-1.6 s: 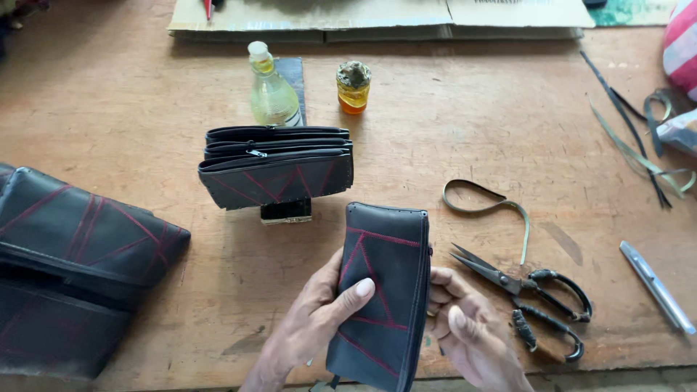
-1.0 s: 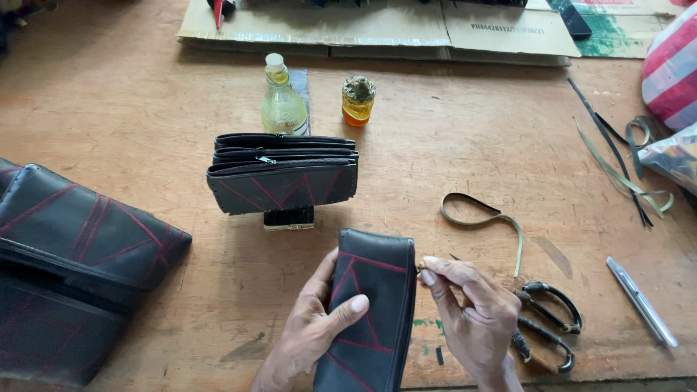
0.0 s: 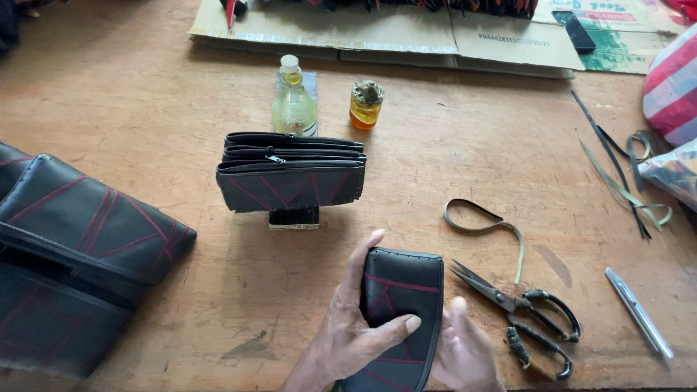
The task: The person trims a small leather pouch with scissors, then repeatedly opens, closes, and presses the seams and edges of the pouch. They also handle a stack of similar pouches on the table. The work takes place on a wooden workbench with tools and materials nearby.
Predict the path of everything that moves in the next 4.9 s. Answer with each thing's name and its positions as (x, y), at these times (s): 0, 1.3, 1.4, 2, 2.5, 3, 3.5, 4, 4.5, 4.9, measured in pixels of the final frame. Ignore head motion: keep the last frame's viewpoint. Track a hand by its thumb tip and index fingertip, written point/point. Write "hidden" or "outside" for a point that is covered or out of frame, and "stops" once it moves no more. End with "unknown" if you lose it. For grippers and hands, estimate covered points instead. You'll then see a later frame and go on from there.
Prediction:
black leather zip pouch with red stitching: (399, 321) (407, 321) (409, 321) (382, 315) (377, 309) (375, 309) (372, 308) (361, 273) (349, 276) (284, 283)
left hand: (416, 323)/(379, 234) (407, 323)/(361, 257) (408, 323)/(363, 258) (373, 288)/(359, 239) (362, 267)/(350, 229) (355, 259)/(362, 240) (355, 251)/(363, 238) (335, 234)/(342, 220) (338, 270)/(345, 253) (275, 279)/(273, 259)
right hand: (458, 302)/(402, 294) (418, 266)/(423, 251) (419, 269)/(426, 252) (417, 269)/(425, 235) (437, 244)/(427, 236) (427, 260)/(421, 256) (430, 250)/(421, 244) (402, 335)/(391, 296) (385, 341)/(373, 325) (355, 328)/(346, 296)

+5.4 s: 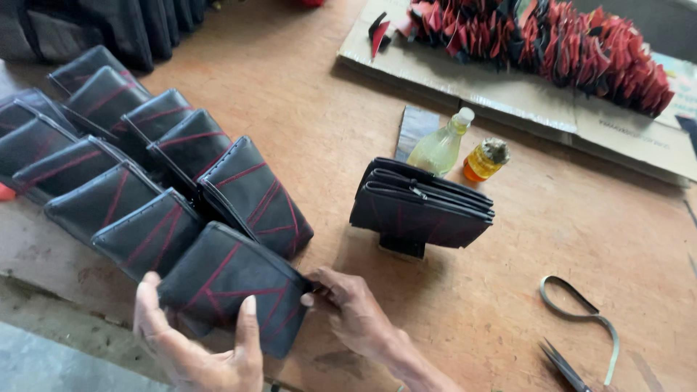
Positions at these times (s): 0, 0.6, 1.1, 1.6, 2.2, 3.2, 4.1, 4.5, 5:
black leather zip pouch with red stitching: (237, 287) (223, 293) stops
black leather zip pouch with red stitching: (435, 179) (435, 179) (416, 186) outside (485, 380) (521, 388) outside outside outside
left hand: (257, 305)/(159, 296) (438, 258)/(429, 208) (412, 241)/(419, 203) (397, 266)/(427, 225) (397, 374)/(395, 353) (427, 348)/(429, 326) outside/(459, 391) outside outside
right hand: (309, 297)/(302, 282) (488, 202)/(488, 186) (462, 182)/(454, 178) (666, 272)/(639, 270) (457, 386)/(479, 337) outside/(488, 348) outside unknown

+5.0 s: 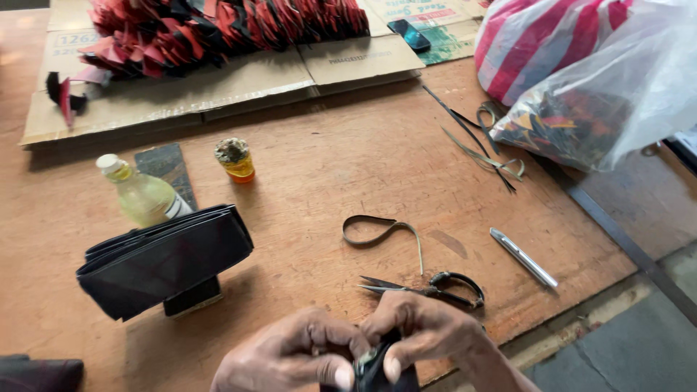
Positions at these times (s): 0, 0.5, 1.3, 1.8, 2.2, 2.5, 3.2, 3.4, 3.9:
black leather zip pouch with red stitching: (376, 370) (355, 325) (357, 339) (359, 343) (351, 329) (352, 322) (358, 321) (356, 315) (352, 300)
left hand: (344, 370)/(360, 357) (354, 318)/(358, 293) (345, 310)/(354, 310) (349, 316)/(350, 320) (345, 310)/(346, 312) (346, 304)/(352, 305) (351, 335)/(356, 301) (345, 321)/(347, 299) (343, 326)/(340, 279)
right hand: (389, 377)/(382, 369) (368, 315)/(360, 284) (374, 303)/(367, 302) (372, 310)/(383, 316) (363, 311)/(365, 315) (366, 299)/(373, 299) (375, 324)/(363, 300) (365, 316)/(360, 280) (369, 314)/(360, 256)

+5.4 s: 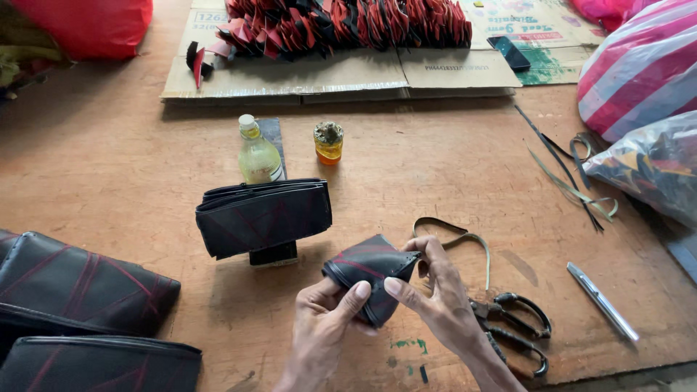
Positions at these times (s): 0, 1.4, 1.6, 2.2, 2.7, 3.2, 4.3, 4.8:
black leather zip pouch with red stitching: (370, 278) (359, 296) (364, 298) (366, 302) (369, 307) (367, 304) (367, 297) (355, 279)
left hand: (365, 284)/(376, 274) (351, 284)/(353, 277) (355, 283)/(357, 278) (360, 289)/(364, 276) (365, 290)/(365, 284) (361, 287)/(362, 284) (363, 285)/(367, 274) (342, 270)/(341, 263)
right hand: (388, 285)/(402, 255) (372, 285)/(374, 275) (382, 282)/(380, 275) (390, 287)/(383, 279) (387, 292)/(388, 290) (380, 291)/(385, 288) (381, 273)/(388, 280) (362, 247)/(363, 226)

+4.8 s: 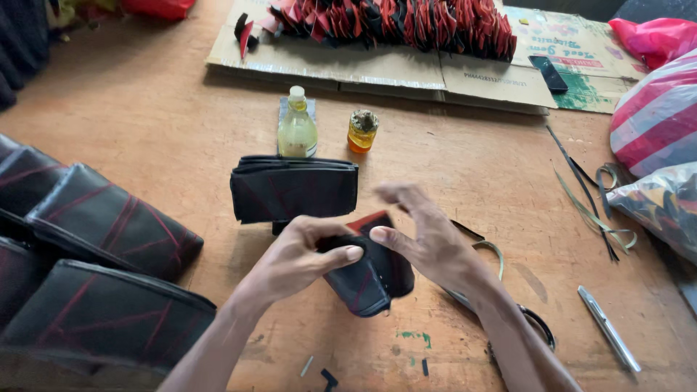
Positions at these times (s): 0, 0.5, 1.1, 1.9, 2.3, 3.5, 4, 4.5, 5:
black leather zip pouch with red stitching: (368, 267) (347, 276) (339, 281) (345, 281) (350, 281) (351, 285) (351, 278) (354, 279) (356, 276)
left hand: (356, 255)/(356, 249) (352, 279)/(359, 259) (344, 291)/(348, 270) (356, 286)/(348, 260) (359, 286)/(355, 260) (349, 276)/(355, 263) (367, 289)/(367, 275) (375, 292)/(370, 273) (380, 310)/(374, 284)
right hand: (381, 236)/(383, 216) (381, 302)/(384, 290) (385, 293)/(389, 287) (393, 287)/(388, 275) (399, 292)/(393, 278) (397, 294)/(390, 278) (391, 291)/(391, 280) (404, 287)/(395, 277) (392, 286)/(391, 282)

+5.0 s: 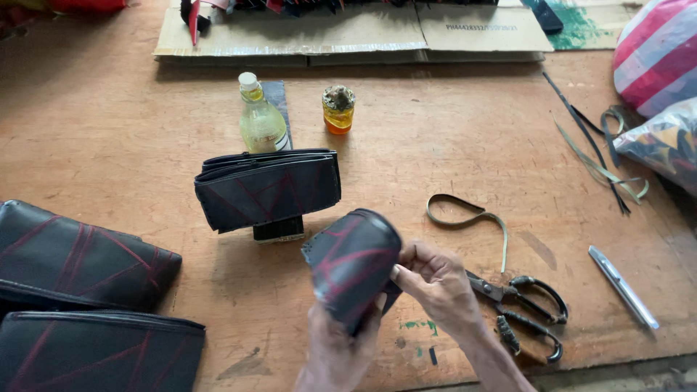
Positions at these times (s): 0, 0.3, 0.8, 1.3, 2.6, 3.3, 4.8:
black leather zip pouch with red stitching: (354, 267) (345, 269) (389, 287) (379, 320) (376, 311) (357, 289) (377, 269)
left hand: (381, 300)/(372, 275) (360, 289)/(357, 270) (374, 354)/(382, 343) (377, 293)/(374, 274) (369, 292)/(377, 289) (354, 271)/(361, 253) (376, 251)/(373, 242)
right hand: (393, 271)/(392, 265) (398, 275)/(397, 266) (425, 247)/(400, 243) (405, 287)/(397, 290) (405, 288)/(408, 234) (384, 284)/(387, 261) (391, 246)/(389, 241)

